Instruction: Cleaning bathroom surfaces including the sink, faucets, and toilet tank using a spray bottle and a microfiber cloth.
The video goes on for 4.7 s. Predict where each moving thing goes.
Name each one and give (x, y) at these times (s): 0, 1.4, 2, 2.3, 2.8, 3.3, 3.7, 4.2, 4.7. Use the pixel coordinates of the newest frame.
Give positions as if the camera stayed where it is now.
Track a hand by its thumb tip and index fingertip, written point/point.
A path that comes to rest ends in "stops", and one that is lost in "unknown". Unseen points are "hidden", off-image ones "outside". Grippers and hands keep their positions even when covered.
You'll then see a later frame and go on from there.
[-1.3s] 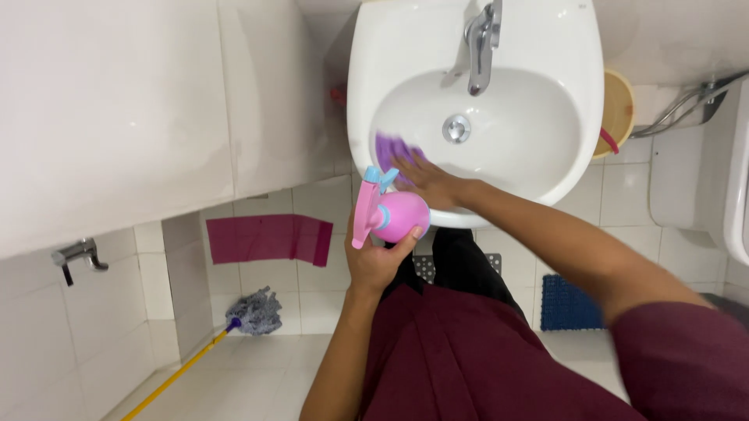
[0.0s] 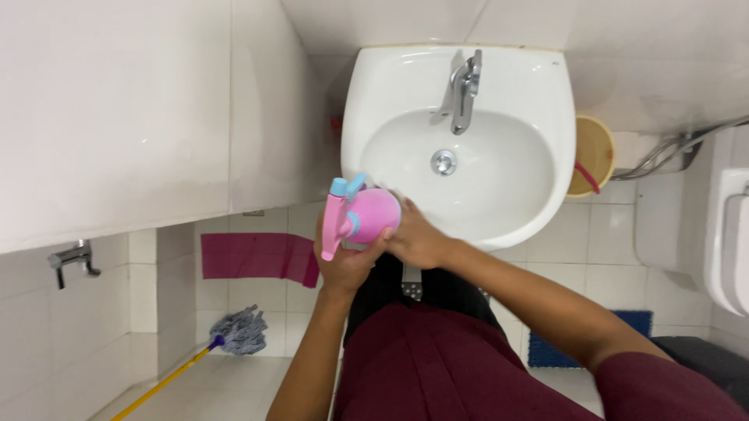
pink spray bottle with blue nozzle: (365, 216) (340, 243) (351, 235) (359, 233) (361, 237) (378, 206) (399, 151) (419, 192) (423, 199)
purple microfiber cloth: hidden (377, 209) (396, 174) (462, 185) (347, 121) (556, 156) (538, 116) (527, 110) (535, 113)
left hand: (391, 231)/(356, 200) (364, 252)/(321, 224) (377, 248)/(337, 218) (384, 247)/(343, 216) (384, 250)/(344, 219) (400, 221)/(366, 187) (414, 149)/(391, 114) (438, 147)/(440, 138) (443, 161)/(443, 165)
right hand: (374, 245)/(358, 222) (390, 244)/(374, 220) (395, 199)/(384, 174) (445, 198)/(455, 166) (338, 149)/(338, 112) (534, 176)/(576, 148) (519, 143)/(555, 96) (509, 140)/(540, 93) (521, 136)/(540, 107)

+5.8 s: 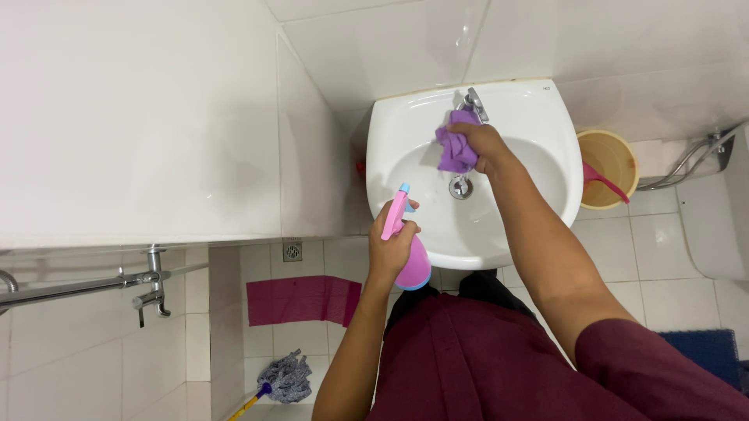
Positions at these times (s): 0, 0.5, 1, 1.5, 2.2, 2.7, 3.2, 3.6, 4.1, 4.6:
pink spray bottle with blue nozzle: (407, 248) (402, 249) (406, 250) (398, 262) (395, 259) (398, 115) stops
purple microfiber cloth: (458, 143) (460, 145) (506, 122) (495, 125) (507, 132) (536, 114) (493, 161) (463, 179) (472, 202) (469, 182)
left hand: (410, 227)/(414, 206) (402, 227)/(405, 207) (405, 226)/(407, 206) (396, 239)/(396, 218) (393, 239)/(394, 218) (413, 91)/(393, 75) (432, 163)/(393, 147) (469, 193)/(461, 172) (464, 198)/(468, 189) (470, 197)/(464, 187)
right hand: (453, 126)/(450, 131) (455, 126)/(451, 138) (507, 104)/(507, 103) (494, 112)/(496, 110) (541, 112)/(506, 108) (534, 100)/(533, 108) (491, 167)/(485, 147) (477, 186)/(484, 162) (465, 230)/(459, 228) (477, 175)/(478, 177)

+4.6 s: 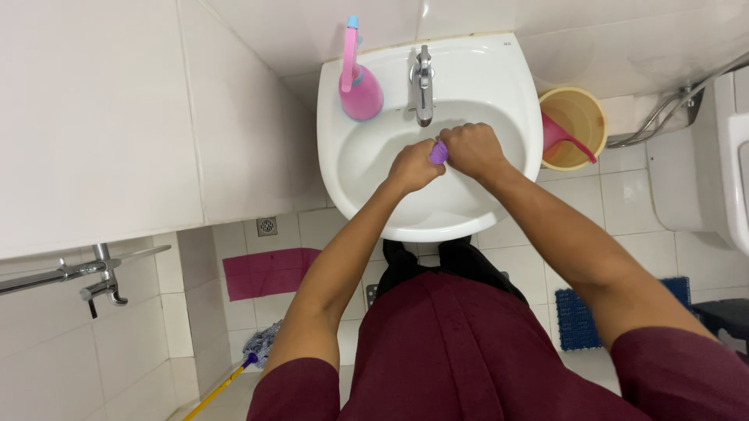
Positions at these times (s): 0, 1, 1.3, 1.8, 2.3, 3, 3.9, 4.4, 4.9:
purple microfiber cloth: (439, 152) (425, 157) (406, 171) (401, 180) (431, 190) (423, 166) (429, 158) (437, 156) (456, 130)
left hand: (440, 168)/(434, 158) (409, 167)/(415, 161) (386, 180)/(385, 174) (384, 190)/(382, 183) (413, 184)/(421, 177) (419, 173)/(419, 174) (419, 151)/(400, 138) (425, 168)/(402, 128) (394, 153)/(385, 139)
right hand: (447, 144)/(449, 146) (432, 158)/(439, 157) (444, 165)/(432, 145) (439, 165)/(428, 158) (429, 181)/(425, 201) (431, 163)/(438, 163) (452, 150)/(444, 156) (465, 133)/(451, 136) (472, 114)/(458, 118)

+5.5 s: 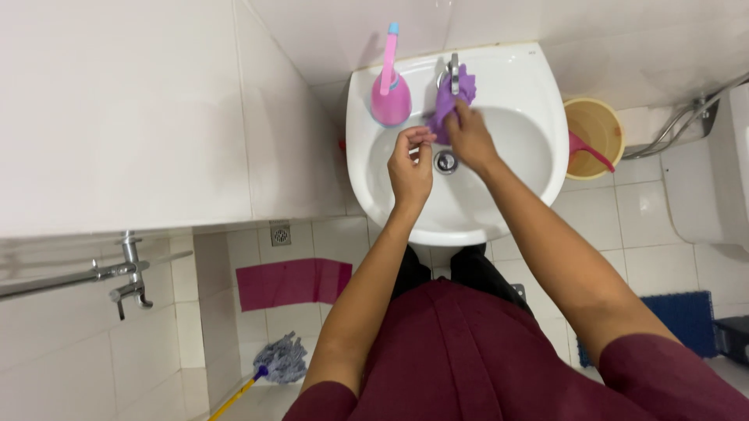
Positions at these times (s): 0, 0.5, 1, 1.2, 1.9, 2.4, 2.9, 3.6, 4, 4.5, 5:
purple microfiber cloth: (452, 103) (458, 131) (448, 92) (442, 89) (429, 80) (430, 85) (446, 109) (501, 126) (456, 121) (465, 149) (446, 106)
left hand: (425, 141)/(427, 130) (436, 132)/(435, 116) (452, 151)/(446, 125) (448, 160)/(439, 120) (440, 173)/(440, 136) (408, 181)/(416, 159) (407, 194)/(411, 183) (404, 194)/(405, 188) (406, 196)/(408, 191) (412, 189)/(414, 186) (438, 110)/(426, 97)
right hand: (452, 112)/(452, 99) (465, 147)/(455, 135) (450, 78)/(462, 76) (441, 60)/(454, 44) (432, 74)/(436, 68) (437, 83)/(440, 64) (440, 117)/(452, 101) (509, 102)/(496, 104) (472, 101)/(459, 101) (465, 142)/(457, 157) (501, 168)/(484, 167)

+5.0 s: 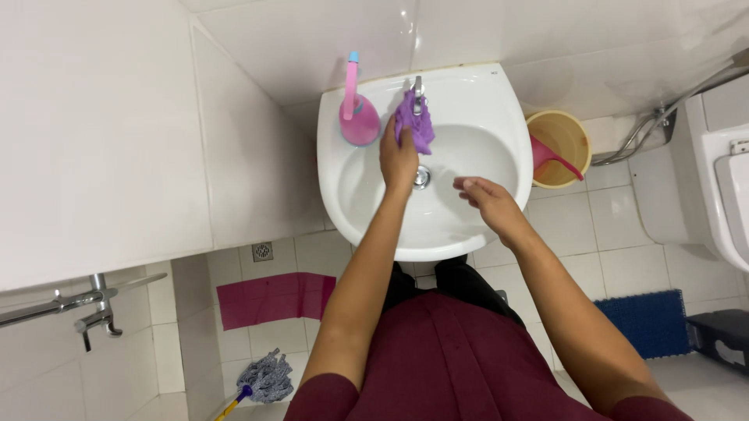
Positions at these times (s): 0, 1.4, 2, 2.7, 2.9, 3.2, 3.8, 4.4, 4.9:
pink spray bottle with blue nozzle: (358, 112) (358, 112) (358, 112) (358, 112) (358, 112) (358, 112) (358, 112) (356, 116) (337, 165)
purple microfiber cloth: (413, 122) (377, 210) (427, 198) (439, 206) (435, 209) (431, 195) (425, 197) (400, 181) (392, 203)
left hand: (405, 126)/(394, 114) (376, 218)/(364, 203) (418, 195)/(426, 186) (424, 207)/(417, 198) (414, 215)/(422, 188) (411, 206)/(406, 190) (414, 179)/(413, 154) (377, 127)/(338, 99) (360, 175)/(324, 160)
right hand: (468, 180)/(453, 180) (416, 192)/(412, 188) (432, 216)/(437, 187) (451, 188)/(434, 201) (430, 203)/(418, 212) (445, 187)/(434, 175) (455, 186)/(433, 172) (391, 204)/(386, 181) (379, 226)/(375, 210)

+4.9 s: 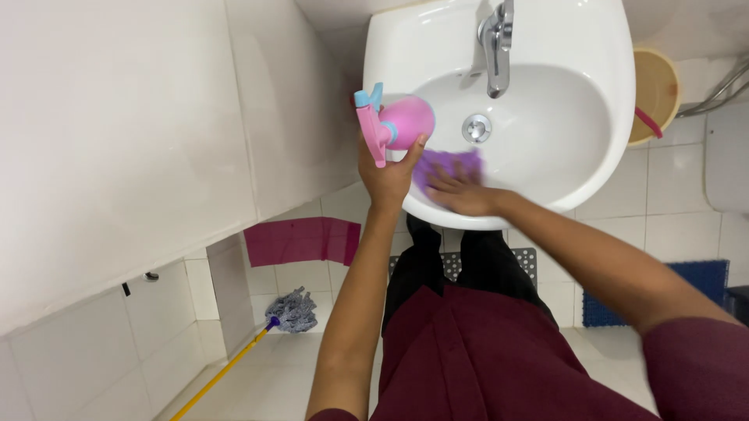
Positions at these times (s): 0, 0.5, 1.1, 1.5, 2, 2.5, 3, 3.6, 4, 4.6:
pink spray bottle with blue nozzle: (399, 124) (393, 136) (389, 138) (396, 142) (387, 135) (389, 139) (385, 145) (383, 146) (362, 167) (365, 194)
purple microfiber cloth: (446, 171) (517, 182) (488, 123) (434, 130) (487, 179) (510, 138) (429, 147) (423, 159) (411, 86) (431, 205)
left hand: (427, 140)/(386, 117) (416, 148)/(374, 122) (415, 154)/(373, 131) (422, 155)/(378, 127) (414, 146)/(368, 123) (418, 149)/(378, 122) (412, 150)/(372, 124) (412, 150)/(370, 129) (389, 174)/(338, 159) (377, 211)/(340, 178)
right hand: (430, 196)/(424, 175) (496, 197)/(493, 184) (474, 152)/(475, 121) (394, 173)/(389, 153) (469, 207)/(463, 192) (492, 165)/(494, 139) (409, 182)/(404, 159) (404, 196)/(394, 176) (407, 112)/(408, 86) (436, 212)/(428, 198)

